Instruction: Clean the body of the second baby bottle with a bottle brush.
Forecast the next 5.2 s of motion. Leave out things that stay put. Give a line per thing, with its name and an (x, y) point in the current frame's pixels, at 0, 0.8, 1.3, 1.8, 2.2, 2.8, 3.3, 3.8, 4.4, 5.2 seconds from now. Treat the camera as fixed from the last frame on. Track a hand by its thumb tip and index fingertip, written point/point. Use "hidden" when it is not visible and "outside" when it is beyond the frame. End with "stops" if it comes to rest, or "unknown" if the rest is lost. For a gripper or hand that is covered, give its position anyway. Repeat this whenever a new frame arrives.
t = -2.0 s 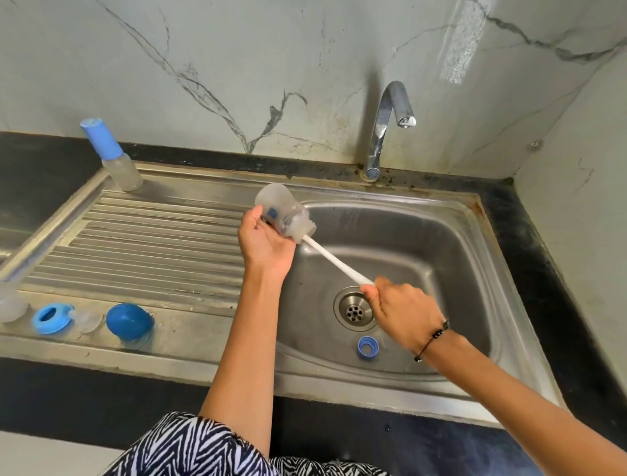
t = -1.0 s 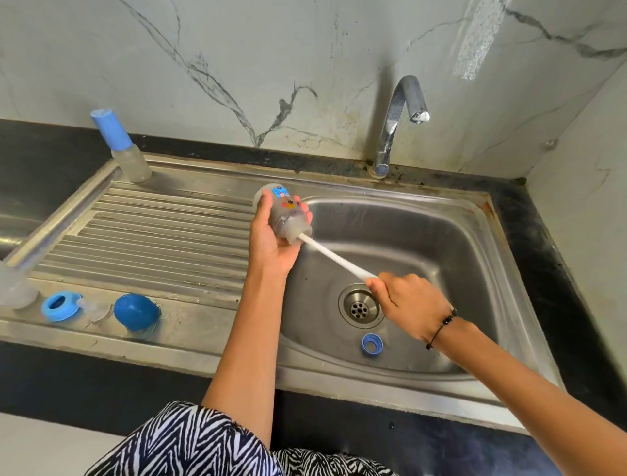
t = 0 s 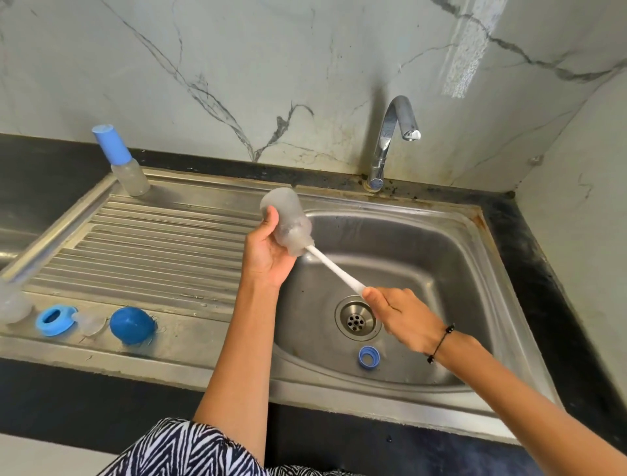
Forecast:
clear baby bottle with cartoon print: (288, 220) (275, 219) (290, 217) (287, 210) (287, 224) (279, 215) (279, 218) (271, 227) (253, 226) (257, 224)
white and grey bottle brush: (353, 283) (358, 277) (363, 279) (363, 277) (356, 282) (360, 271) (360, 273) (362, 283) (350, 292) (363, 273)
left hand: (280, 203)/(296, 200) (267, 194)/(275, 194) (282, 183)/(292, 190) (262, 193)/(282, 191) (273, 200)/(284, 207) (259, 193)/(280, 199) (273, 201)/(281, 205) (277, 206)/(277, 213) (250, 202)/(258, 206) (255, 205)/(258, 206)
right hand: (361, 285)/(379, 316) (364, 277)/(379, 296) (372, 281)/(391, 310) (369, 280)/(389, 307) (360, 283)/(374, 299) (360, 269)/(376, 274) (361, 271)/(378, 272) (363, 281)/(386, 298) (356, 288)/(384, 320) (363, 277)/(381, 279)

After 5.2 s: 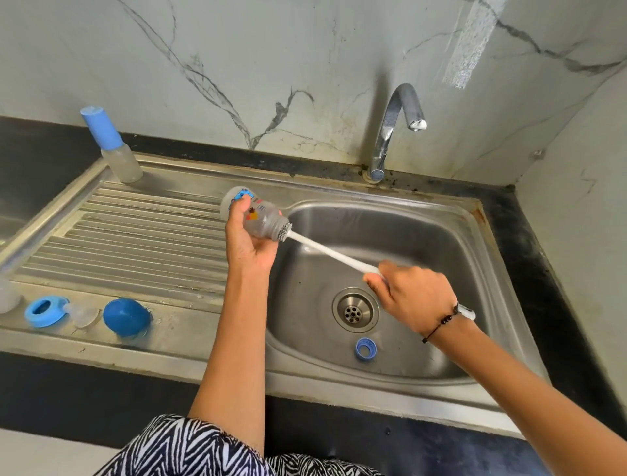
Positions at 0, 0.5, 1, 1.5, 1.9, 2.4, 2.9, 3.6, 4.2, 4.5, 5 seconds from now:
clear baby bottle with cartoon print: (256, 215) (269, 206) (277, 199) (284, 203) (281, 215) (280, 209) (274, 218) (269, 215) (254, 205) (253, 197) (269, 196)
white and grey bottle brush: (364, 267) (371, 272) (379, 267) (384, 269) (386, 268) (384, 267) (384, 269) (393, 247) (360, 268) (352, 282) (361, 271)
left hand: (255, 195)/(257, 197) (276, 193)/(271, 192) (291, 188)/(290, 189) (299, 190)/(297, 194) (300, 203)/(291, 203) (288, 189)/(288, 196) (278, 189)/(278, 202) (276, 190)/(275, 201) (248, 181)/(253, 187) (248, 175)/(269, 171) (278, 175)/(281, 188)
right hand: (365, 271)/(383, 273) (371, 278)/(390, 282) (382, 274)/(402, 284) (387, 276)/(409, 282) (385, 274)/(408, 278) (387, 277)/(405, 284) (387, 273)/(413, 282) (393, 251)/(415, 254) (371, 280)/(372, 286) (369, 300)/(357, 319) (374, 281)/(384, 287)

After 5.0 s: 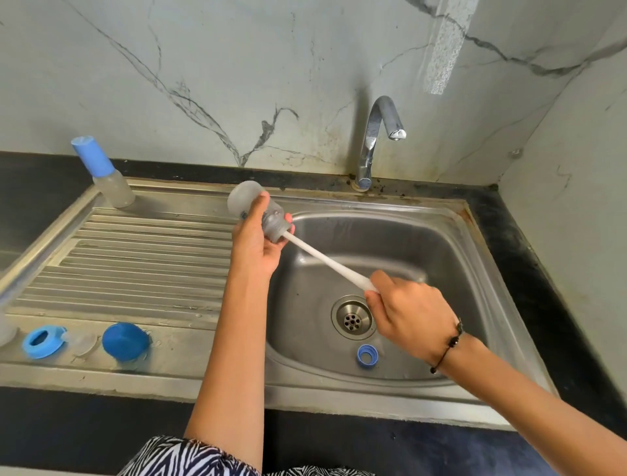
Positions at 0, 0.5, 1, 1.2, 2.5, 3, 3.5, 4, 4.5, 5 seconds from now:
clear baby bottle with cartoon print: (260, 211) (268, 210) (265, 215) (266, 223) (287, 214) (267, 201) (284, 205) (287, 200) (279, 195) (268, 217)
white and grey bottle brush: (355, 278) (355, 287) (357, 284) (354, 294) (380, 270) (335, 286) (363, 265) (355, 268) (344, 270) (361, 278)
left hand: (267, 191)/(271, 202) (254, 199)/(290, 195) (276, 201)/(281, 207) (255, 207)/(275, 204) (279, 207)/(293, 209) (255, 186)/(282, 186) (271, 175)/(286, 184) (258, 189)/(278, 186) (268, 177)/(287, 177) (262, 196)/(271, 204)
right hand: (367, 286)/(378, 291) (369, 300)/(375, 325) (362, 286)/(380, 301) (368, 300)/(382, 324) (376, 272)/(394, 277) (340, 291)/(355, 327) (361, 266)/(375, 271) (358, 268)/(372, 299) (348, 277)/(359, 307) (361, 277)/(377, 293)

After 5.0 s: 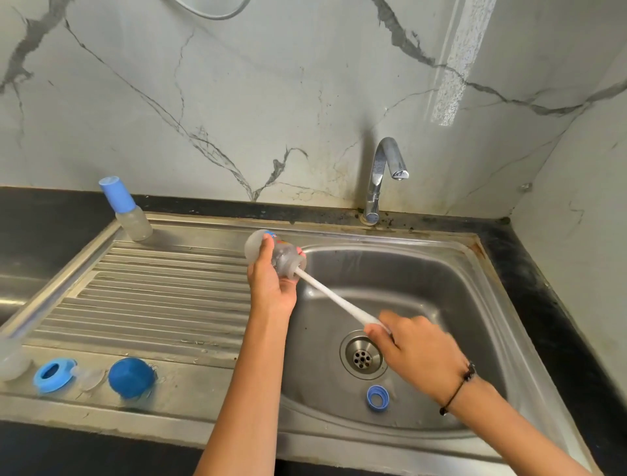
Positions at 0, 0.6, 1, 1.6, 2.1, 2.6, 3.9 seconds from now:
clear baby bottle with cartoon print: (274, 254) (256, 246) (270, 247) (291, 256) (289, 262) (291, 266) (296, 274)
white and grey bottle brush: (365, 318) (366, 321) (357, 302) (358, 294) (370, 310) (370, 312) (377, 313)
left hand: (269, 233)/(278, 241) (255, 230)/(247, 240) (281, 243)/(258, 237) (310, 268)/(281, 238) (309, 277)/(277, 246) (307, 282)/(281, 249) (303, 295)/(300, 260)
right hand: (365, 318)/(382, 334) (361, 328)/(347, 296) (363, 321)/(356, 272) (355, 294)/(339, 257) (370, 311)/(352, 271) (368, 311)/(352, 271) (378, 307)/(356, 271)

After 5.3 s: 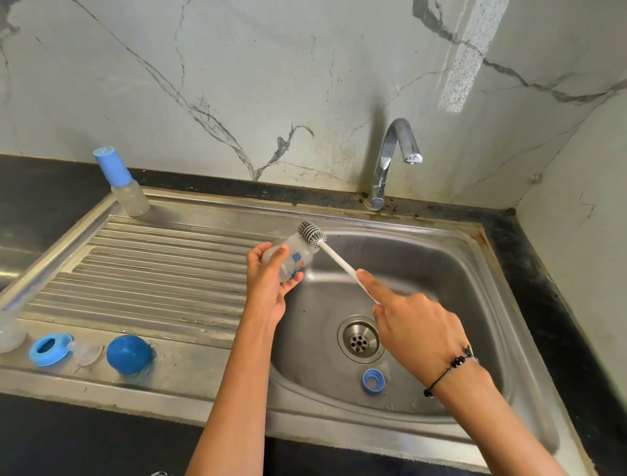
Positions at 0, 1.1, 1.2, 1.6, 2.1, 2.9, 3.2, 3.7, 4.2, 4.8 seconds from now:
clear baby bottle with cartoon print: (291, 256) (300, 246) (296, 245) (300, 253) (300, 238) (302, 252) (305, 248) (293, 251) (298, 254) (314, 242)
white and grey bottle brush: (378, 299) (387, 302) (388, 307) (378, 307) (390, 299) (383, 302) (387, 297) (381, 310) (385, 315) (391, 295)
left hand: (286, 246)/(275, 245) (307, 262)/(289, 238) (302, 254)/(284, 237) (298, 245)/(290, 241) (307, 249)/(283, 225) (304, 274)/(293, 241) (299, 271)/(297, 238) (302, 271)/(283, 239) (289, 241)/(288, 241) (324, 253)/(306, 226)
right hand: (378, 298)/(357, 259) (383, 300)/(373, 255) (386, 302)/(376, 256) (383, 314)/(368, 267) (386, 295)/(379, 248) (386, 309)/(367, 259) (389, 300)/(371, 252) (379, 311)/(365, 264) (387, 319)/(370, 272) (390, 291)/(376, 254)

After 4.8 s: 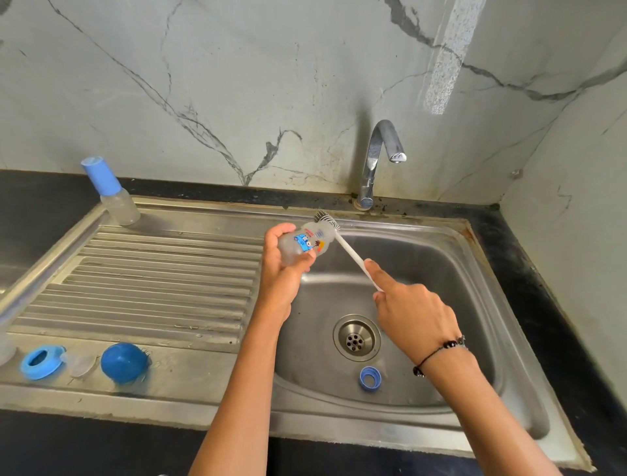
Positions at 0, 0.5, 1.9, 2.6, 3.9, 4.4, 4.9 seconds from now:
clear baby bottle with cartoon print: (306, 241) (293, 249) (288, 253) (288, 258) (274, 263) (270, 259) (258, 242)
white and grey bottle brush: (382, 290) (375, 299) (373, 293) (375, 310) (408, 317) (398, 306) (346, 312)
left hand: (316, 252)/(297, 226) (301, 271)/(283, 239) (280, 243)/(277, 245) (283, 270)/(274, 244) (265, 243)/(263, 232) (277, 236)/(251, 229) (246, 226)/(257, 226)
right hand: (381, 285)/(366, 250) (373, 302)/(358, 259) (367, 288)/(352, 249) (374, 309)/(358, 268) (388, 318)/(360, 276) (410, 335)/(389, 299) (356, 323)/(350, 331)

